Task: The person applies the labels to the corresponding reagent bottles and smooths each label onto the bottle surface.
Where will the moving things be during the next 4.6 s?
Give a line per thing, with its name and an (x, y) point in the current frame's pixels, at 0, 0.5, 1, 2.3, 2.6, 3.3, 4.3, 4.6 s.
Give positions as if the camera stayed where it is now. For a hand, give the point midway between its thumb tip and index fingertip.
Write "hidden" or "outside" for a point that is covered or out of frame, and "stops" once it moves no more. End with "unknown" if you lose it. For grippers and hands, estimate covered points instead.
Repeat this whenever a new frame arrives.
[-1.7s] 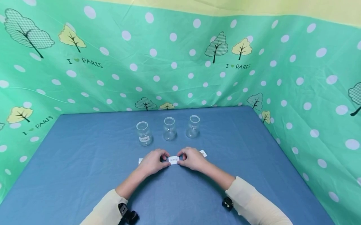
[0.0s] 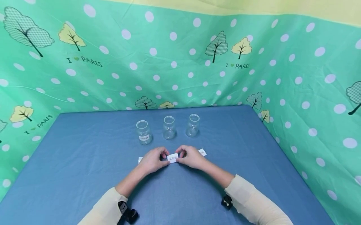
white adhesive label with writing: (173, 158) (172, 158) (172, 156) (171, 148) (171, 147) (170, 149) (169, 144) (170, 144)
left hand: (167, 161) (167, 161) (165, 158) (163, 152) (165, 152) (167, 151) (166, 149) (166, 148)
right hand: (173, 158) (174, 158) (174, 155) (174, 148) (170, 152) stops

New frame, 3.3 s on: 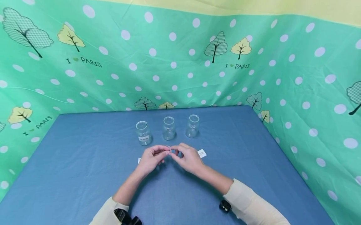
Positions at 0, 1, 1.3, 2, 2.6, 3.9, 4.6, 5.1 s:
white adhesive label with writing: (170, 150) (169, 145) (170, 145) (169, 146) (169, 144) (171, 147) (174, 146) (176, 145)
right hand: (167, 153) (167, 152) (168, 151) (168, 150) (168, 149) (173, 148) (177, 147) (180, 146)

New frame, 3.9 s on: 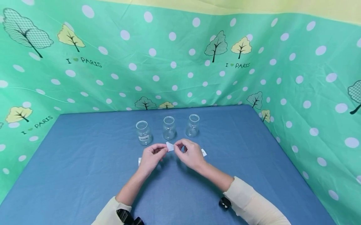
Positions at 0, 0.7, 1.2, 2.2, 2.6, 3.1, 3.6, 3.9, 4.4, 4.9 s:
white adhesive label with writing: (170, 146) (174, 146) (176, 145) (181, 143) (180, 142) (181, 141) stops
blank white label backing paper: (169, 148) (170, 149) (171, 150) (173, 149) (176, 151) (177, 154) stops
left hand: (165, 149) (165, 152) (165, 152) (166, 152) (168, 155) (170, 157) (170, 158) (169, 159) stops
right hand: (173, 148) (177, 146) (180, 146) (185, 142) (185, 142) (185, 141) stops

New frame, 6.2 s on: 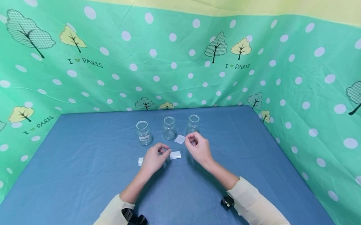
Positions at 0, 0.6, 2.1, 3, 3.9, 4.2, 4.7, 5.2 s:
white adhesive label with writing: (180, 139) (179, 140) (176, 140) (176, 142) (175, 143) (175, 144) (174, 144) (174, 141)
left hand: (167, 151) (172, 147) (173, 145) (170, 147) (169, 148) (168, 148) (167, 146) (167, 144)
right hand: (184, 140) (183, 141) (175, 148) (181, 140) (178, 141) stops

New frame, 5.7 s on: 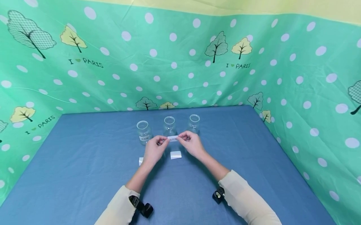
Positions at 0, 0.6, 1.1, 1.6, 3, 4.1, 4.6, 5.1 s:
left hand: (166, 140) (165, 137) (164, 135) (164, 134) stops
right hand: (175, 139) (174, 135) (173, 134) (173, 133) stops

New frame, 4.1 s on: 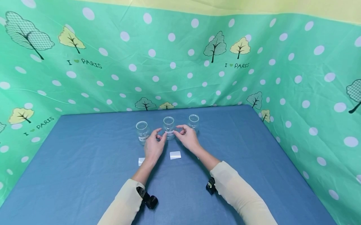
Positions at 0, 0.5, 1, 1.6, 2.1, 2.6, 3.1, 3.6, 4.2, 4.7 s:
left hand: (161, 131) (161, 131) (163, 133) (161, 132) (161, 131) (160, 131) (161, 132) (165, 138) (177, 147) (189, 153)
right hand: (172, 130) (172, 129) (172, 131) (173, 130) (172, 129) (174, 130) (175, 133) (180, 135) (191, 142) (199, 147)

